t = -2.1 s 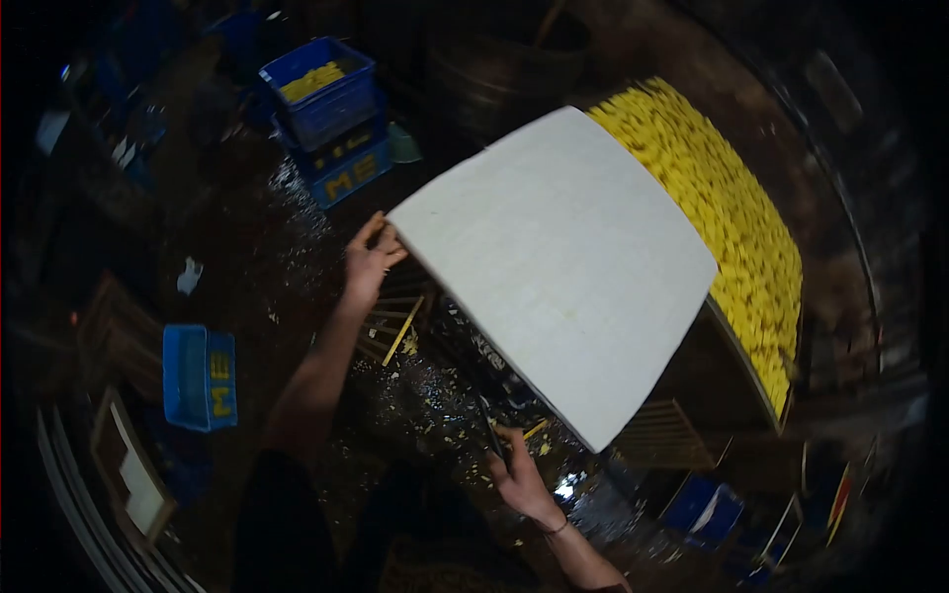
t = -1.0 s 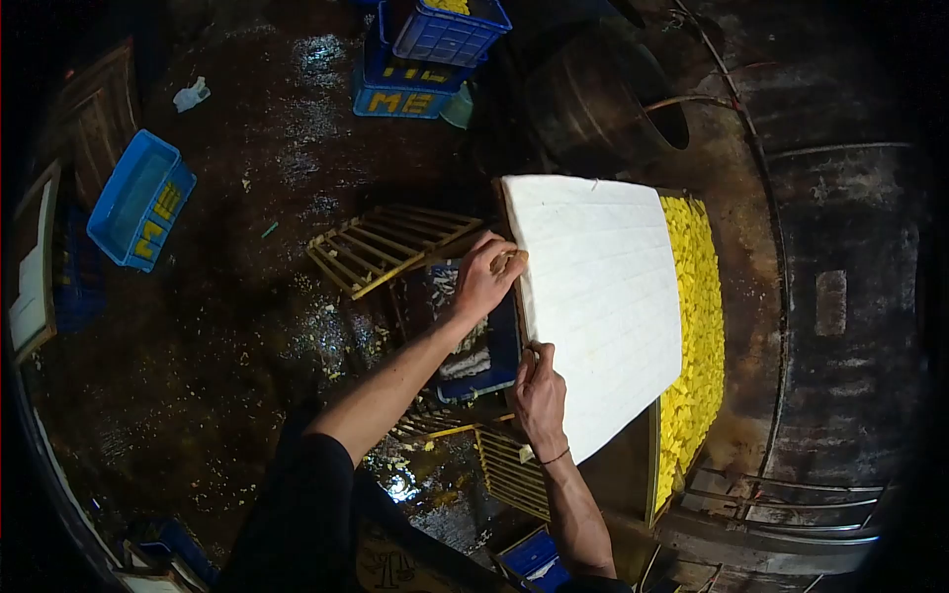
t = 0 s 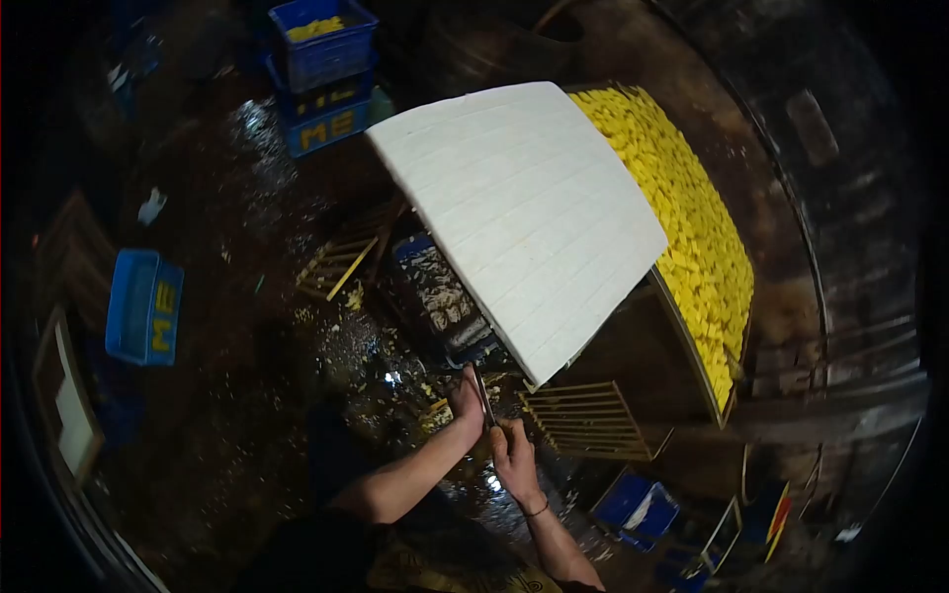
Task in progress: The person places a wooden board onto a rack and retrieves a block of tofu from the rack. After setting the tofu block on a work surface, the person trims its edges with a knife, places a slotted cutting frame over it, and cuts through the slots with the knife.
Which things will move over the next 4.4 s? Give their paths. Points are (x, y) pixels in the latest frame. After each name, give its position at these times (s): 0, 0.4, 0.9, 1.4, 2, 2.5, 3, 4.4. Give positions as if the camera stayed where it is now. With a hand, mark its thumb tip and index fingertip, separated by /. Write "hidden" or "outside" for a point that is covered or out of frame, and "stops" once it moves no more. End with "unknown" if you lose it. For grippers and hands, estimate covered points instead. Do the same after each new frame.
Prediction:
knife with black handle: (485, 405) (587, 384) (648, 308) (670, 263) (665, 272) (627, 319) (558, 392) (500, 140)
left hand: (465, 358)/(475, 367) (390, 231)/(387, 240) (648, 286)/(661, 268) (651, 260)/(660, 249) (670, 266)/(666, 255) (640, 292)/(643, 283) (583, 365)/(580, 355) (380, 164)/(379, 174)
right hand: (497, 427)/(499, 419) (571, 416)/(570, 408) (647, 318)/(646, 313) (662, 268)/(664, 270) (653, 280)/(659, 281) (614, 329)/(628, 326) (547, 402)/(569, 395) (475, 144)/(498, 155)

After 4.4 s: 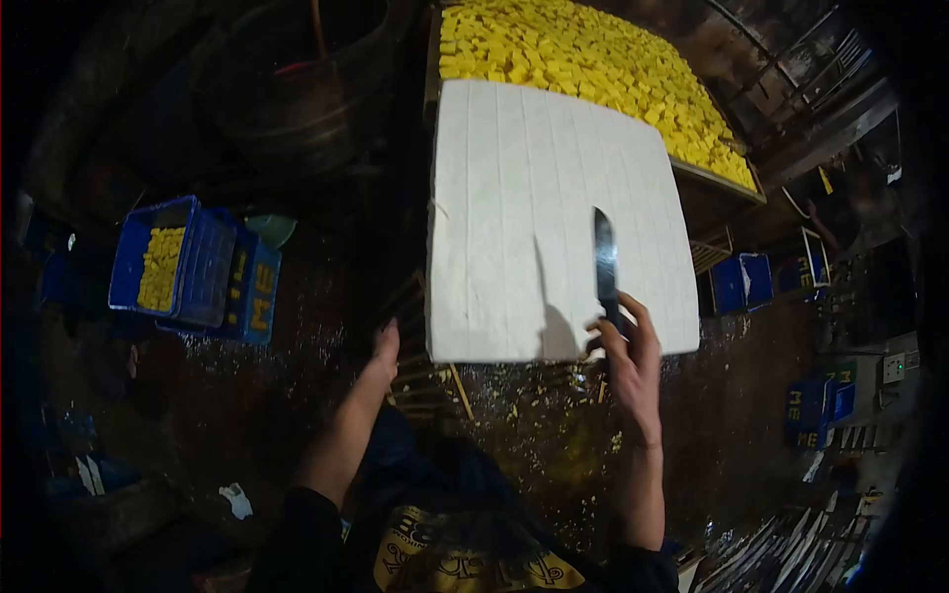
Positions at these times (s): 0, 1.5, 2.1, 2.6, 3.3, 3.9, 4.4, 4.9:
knife with black handle: (607, 279) (415, 219) (410, 412) (553, 531) (605, 441) (679, 392) (784, 292) (748, 318)
yellow slotted cutting frame: (420, 374) (420, 374) (420, 374) (420, 374) (442, 402) (471, 438) (479, 240) (597, 222)
left hand: (395, 312)/(395, 313) (430, 149)/(431, 155) (413, 342)/(426, 355) (494, 337)/(490, 344) (455, 375)/(450, 379) (517, 535)/(523, 522) (429, 542)/(415, 513) (492, 350)/(472, 322)
right hand: (609, 317)/(615, 291) (409, 236)/(417, 223) (403, 434)/(412, 422) (543, 557)/(548, 548) (601, 458)/(599, 452) (593, 404)/(586, 396) (774, 284)/(750, 295) (755, 340)/(749, 317)

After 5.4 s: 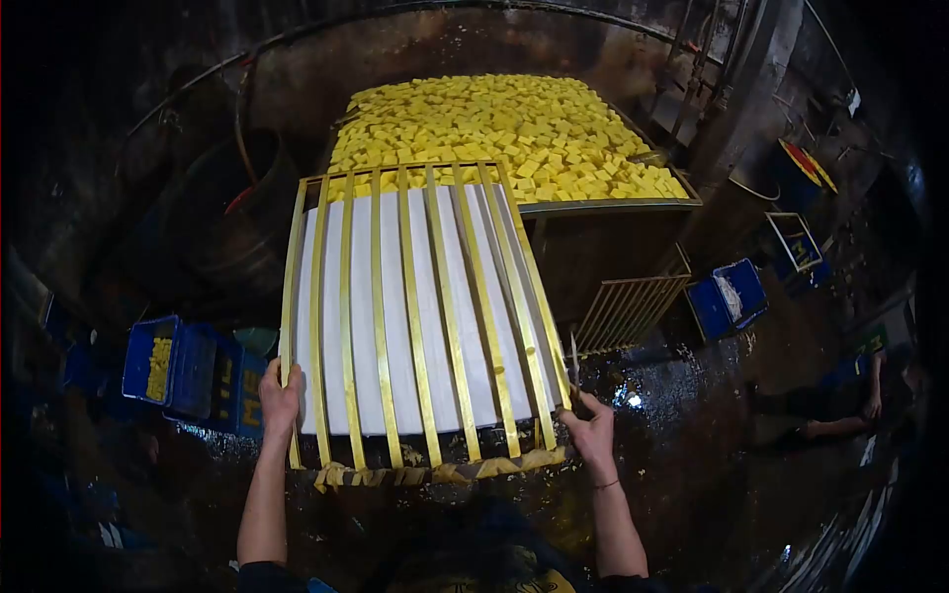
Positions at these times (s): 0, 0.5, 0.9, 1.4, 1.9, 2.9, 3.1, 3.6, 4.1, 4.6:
knife with black handle: (575, 371) (577, 374) (580, 374) (578, 377) hidden hidden (212, 528) outside hidden (247, 509)
yellow slotted cutting frame: (415, 311) (424, 303) (431, 300) (439, 302) (380, 346) hidden hidden hidden hidden hidden
left hand: (297, 366)/(293, 359) (308, 357)/(302, 344) (313, 352)/(306, 339) (308, 385)/(287, 369) outside outside outside outside outside outside
right hand: (563, 409)/(571, 385) (560, 396)/(567, 372) (563, 393)/(569, 370) (558, 391)/(565, 374) (574, 361)/(561, 337) (331, 510)/(337, 509) (221, 534)/(228, 532) outside unknown

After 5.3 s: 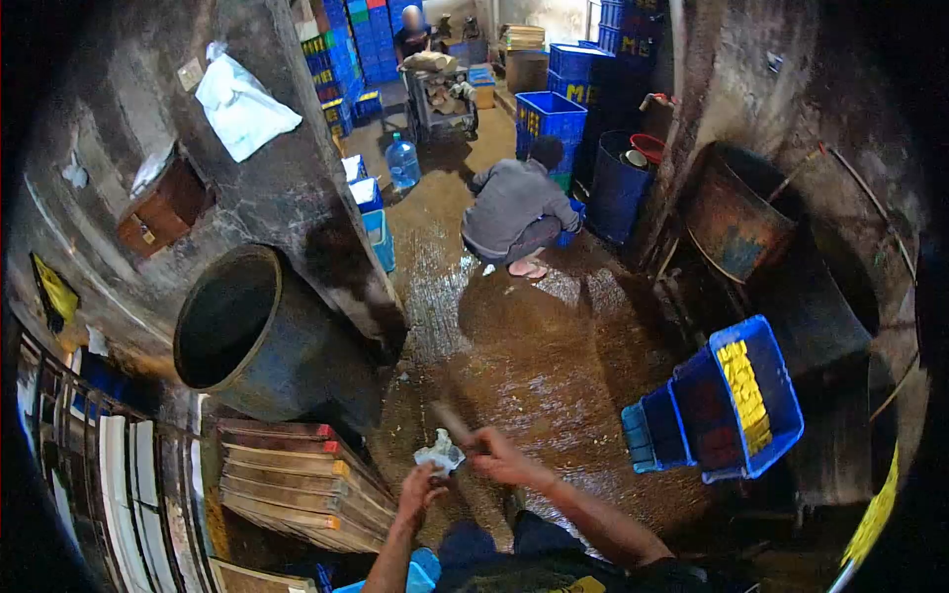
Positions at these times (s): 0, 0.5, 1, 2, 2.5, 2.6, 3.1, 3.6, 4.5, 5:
knife with black handle: (460, 431) (365, 281) (400, 156) (366, 108) (345, 131) (343, 129) (329, 122) (340, 96) hidden hidden
left hand: (429, 468)/(435, 462) (359, 269)/(377, 266) (405, 150)/(412, 154) (363, 102)/(366, 105) (348, 129)/(349, 132) (346, 128)/(347, 130) (331, 122)/(333, 124) (342, 94)/(342, 99) (366, 89)/(364, 93) (412, 81)/(410, 86)
right hand: (477, 458)/(476, 437) (466, 274)/(469, 269) (500, 215)/(502, 219) (430, 105)/(432, 108) (405, 77)/(406, 79) (405, 79)/(406, 80) (402, 75)/(403, 76) (399, 86)/(401, 88) (390, 77)/(391, 79) (398, 90)/(400, 94)

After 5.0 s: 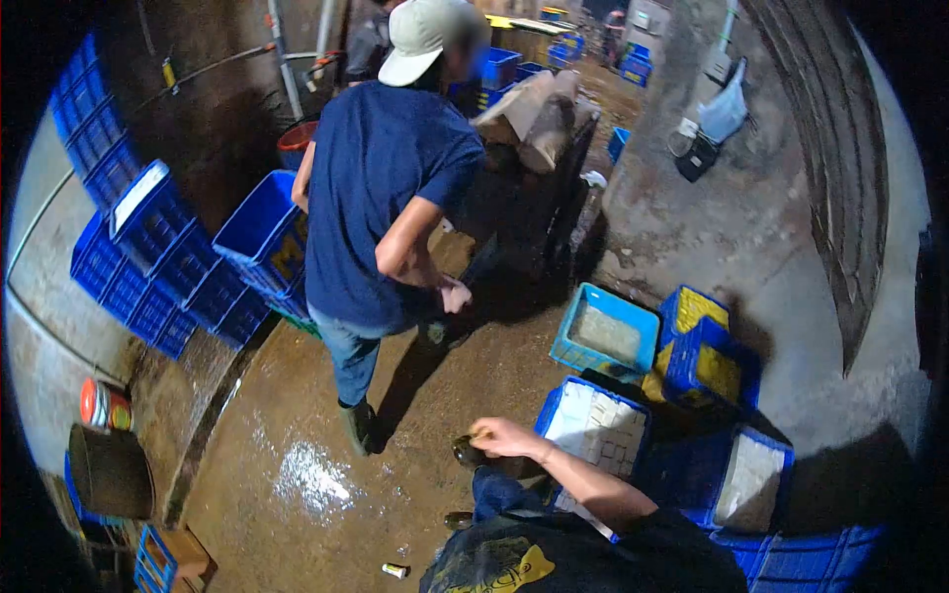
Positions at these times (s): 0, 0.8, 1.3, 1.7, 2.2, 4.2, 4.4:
knife with black handle: hidden (361, 416) (365, 313) (437, 191) (461, 133) (537, 47) (547, 44)
left hand: (304, 588)/(317, 589) (370, 404)/(378, 419) (370, 299)/(374, 310) (442, 184)/(442, 196) (468, 130)/(467, 139) (539, 45)/(541, 49) (549, 43)/(551, 47)
right hand: (472, 441)/(471, 430) (565, 320)/(568, 320) (547, 220)/(547, 219) (544, 261)/(547, 269) (548, 153)/(550, 158) (587, 89)/(590, 95) (585, 87)/(585, 89)

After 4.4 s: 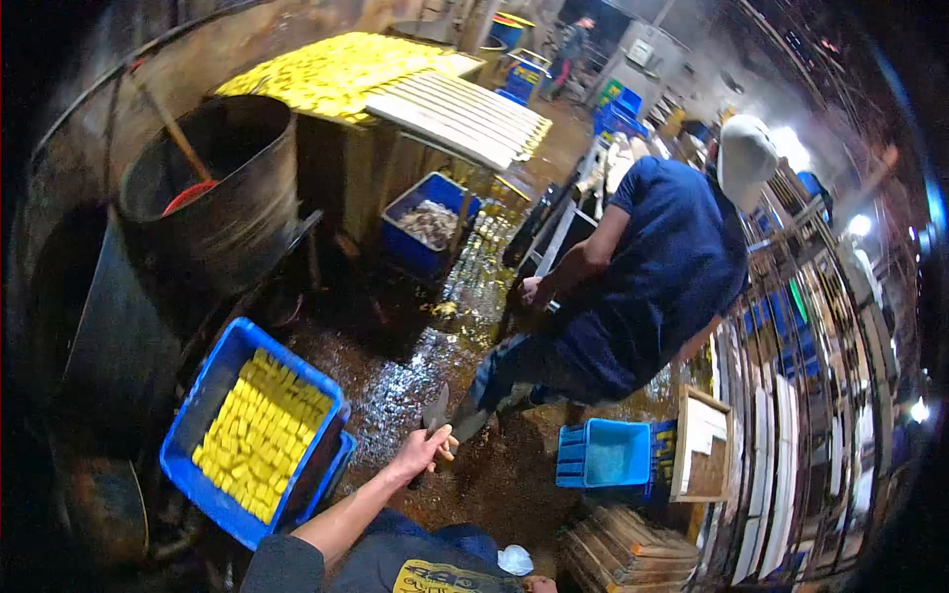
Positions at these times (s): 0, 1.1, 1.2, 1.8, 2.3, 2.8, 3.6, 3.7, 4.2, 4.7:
knife with black handle: (436, 420) (578, 188) (592, 165) (553, 110) (557, 100) (578, 114) (443, 54) (436, 58) (541, 97) (467, 52)
left hand: (446, 426)/(449, 445) (564, 178)/(559, 182) (555, 159)/(550, 160) (522, 161)/(516, 166) (534, 148)/(527, 151) (565, 120)/(561, 124) (492, 108)/(472, 96) stops
right hand: (529, 574)/(528, 573) (584, 197)/(579, 199) (596, 176)/(593, 178) (560, 118)/(554, 114) (563, 108)/(558, 105) (588, 108)/(577, 105) (441, 53)/(441, 53) (435, 59)/(436, 59) (540, 99)/(539, 97) (464, 51)/(463, 52)

